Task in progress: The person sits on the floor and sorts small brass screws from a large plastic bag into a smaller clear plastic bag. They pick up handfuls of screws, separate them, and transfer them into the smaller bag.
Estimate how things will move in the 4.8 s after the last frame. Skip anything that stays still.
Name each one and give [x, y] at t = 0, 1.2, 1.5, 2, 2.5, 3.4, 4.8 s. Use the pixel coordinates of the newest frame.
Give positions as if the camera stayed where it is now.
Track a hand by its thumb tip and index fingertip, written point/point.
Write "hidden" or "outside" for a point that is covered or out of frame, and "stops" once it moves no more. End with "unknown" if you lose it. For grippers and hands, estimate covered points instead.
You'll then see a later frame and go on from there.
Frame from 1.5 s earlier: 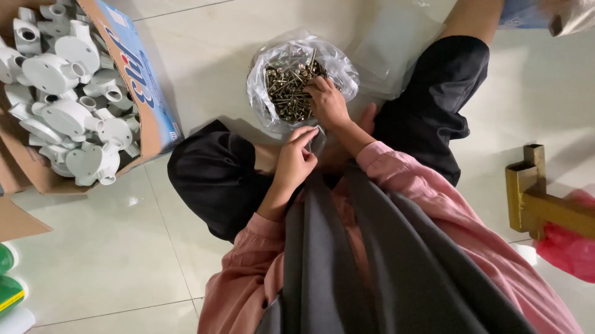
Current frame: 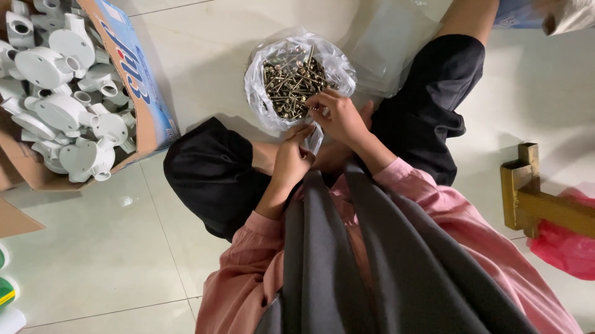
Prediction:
small clear plastic bag: [313, 138] [309, 138] [326, 132] [334, 112] [328, 125] [311, 115] [286, 126]
brass screw: [315, 108] [324, 134] hidden hidden hidden hidden hidden
left hand: [308, 153]/[312, 127] [307, 146]/[309, 118] [318, 150]/[326, 119] [304, 129]/[282, 94] [326, 131]/[316, 130] [294, 123]/[297, 116] [306, 125]/[294, 97]
right hand: [312, 112]/[310, 103] [314, 135]/[315, 128] [344, 123]/[341, 111] [341, 114]/[338, 115] [322, 121]/[327, 117] [325, 134]/[329, 120] [328, 119]/[327, 111]

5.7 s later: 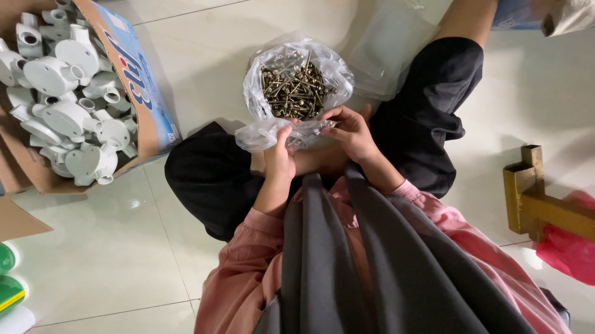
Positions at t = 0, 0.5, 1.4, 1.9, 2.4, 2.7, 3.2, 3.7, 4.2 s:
small clear plastic bag: [284, 134] [294, 128] [321, 124] [321, 129] [321, 129] [326, 124] [324, 128] [316, 113] [304, 124]
left hand: [294, 124]/[289, 118] [292, 137]/[283, 134] [303, 132]/[302, 138] [293, 142]/[287, 148] [293, 136]/[293, 141] [304, 140]/[301, 144] [329, 151]/[319, 148] [316, 134]/[300, 134] [300, 124]/[305, 119]
right hand: [318, 129]/[322, 116] [337, 113]/[333, 109] [352, 97]/[349, 102] [351, 86]/[340, 100] [351, 87]/[339, 101] [364, 84]/[344, 96] [353, 93]/[334, 102] [337, 98]/[329, 102] [317, 111]/[310, 105]

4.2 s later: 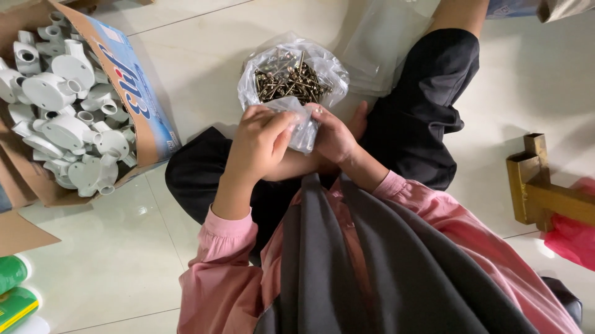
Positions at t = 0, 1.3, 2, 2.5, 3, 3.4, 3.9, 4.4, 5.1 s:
small clear plastic bag: [297, 123] [299, 142] [302, 158] [302, 147] [293, 143] [297, 145] [294, 144] [293, 143] [302, 146]
brass screw: hidden hidden hidden hidden hidden hidden hidden [316, 96] [301, 140]
left hand: [291, 124]/[297, 119] [283, 149]/[290, 144] [284, 169]/[297, 162] [290, 149]/[302, 136] [286, 141]/[300, 128] [286, 147]/[300, 132] [286, 148]/[298, 132] [284, 152]/[287, 136] [299, 156]/[303, 133]
right hand: [311, 110]/[304, 104] [312, 137]/[308, 128] [317, 128]/[317, 119] [318, 116]/[318, 112] [299, 151]/[296, 144] [298, 105]/[289, 94] [302, 109]/[298, 96] [308, 106]/[314, 101] [310, 142]/[308, 133]

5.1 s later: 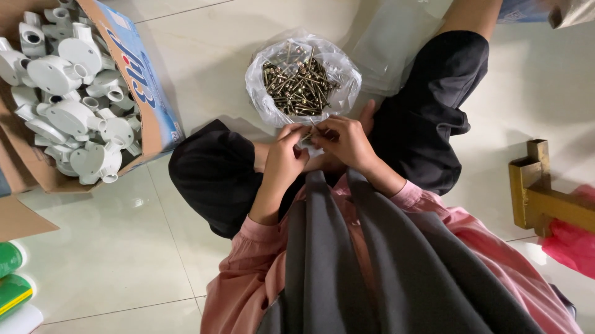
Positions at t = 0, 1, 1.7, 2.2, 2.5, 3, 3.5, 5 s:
brass screw: hidden hidden hidden [332, 100] [325, 132] hidden hidden hidden
right hand: [317, 138]/[316, 129] [315, 121]/[312, 116] [302, 108]/[304, 102] [333, 114]/[324, 110] [317, 139]/[311, 134] [307, 143]/[303, 137] [311, 102]/[301, 79] [316, 144]/[316, 138]

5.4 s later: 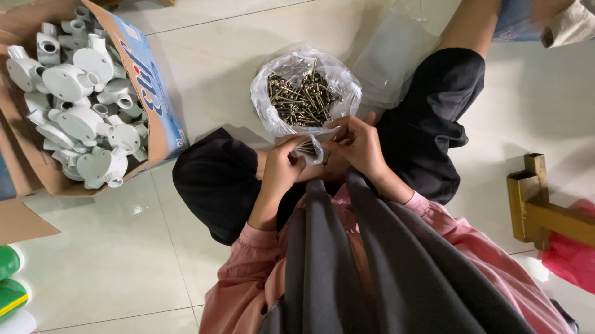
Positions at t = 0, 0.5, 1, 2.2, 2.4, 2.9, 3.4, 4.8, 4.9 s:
small clear plastic bag: [311, 151] [311, 152] [309, 150] [308, 151] [309, 153] [328, 144] [333, 133] [303, 157] [301, 157]
brass screw: [328, 156] [314, 144] hidden hidden hidden hidden hidden hidden hidden
brass screw: hidden hidden hidden [333, 107] [327, 135] [356, 118] [362, 118] [308, 158] [304, 157]
left hand: [304, 159]/[311, 138] [304, 159]/[311, 137] [304, 160]/[312, 136] [303, 156]/[311, 136] [297, 149]/[313, 139] [307, 142]/[329, 130] [314, 141]/[328, 125] [295, 154]/[293, 139] [293, 153]/[289, 139]
right hand: [326, 146]/[328, 124] [313, 148]/[318, 140] [328, 103]/[323, 94] [335, 117]/[339, 116] [336, 142]/[337, 138] [365, 129]/[366, 126] [371, 129]/[372, 126] [317, 165]/[316, 158] [315, 163]/[314, 159]

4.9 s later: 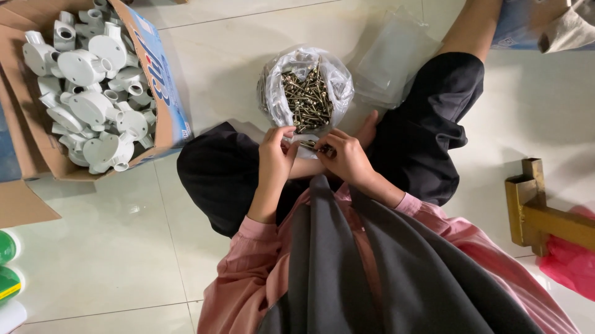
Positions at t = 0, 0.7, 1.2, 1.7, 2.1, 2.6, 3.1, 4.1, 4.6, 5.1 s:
brass screw: hidden hidden hidden hidden hidden hidden [332, 111] [314, 147] [313, 143] [300, 122]
left hand: [298, 143]/[295, 128] [297, 142]/[296, 131] [299, 145]/[299, 133] [302, 151]/[302, 143] [305, 141]/[303, 137] [305, 150]/[297, 133] [295, 151]/[293, 145] [297, 132]/[296, 134] [304, 131]/[300, 131] [298, 123]/[298, 121]
right hand: [320, 152]/[319, 147] [316, 155]/[319, 144] [314, 159]/[309, 149] [321, 150]/[321, 135] [326, 120]/[325, 113] [317, 123]/[318, 104] [329, 109]/[333, 100] [322, 151]/[327, 141] [314, 144]/[316, 140] [304, 131]/[302, 121]

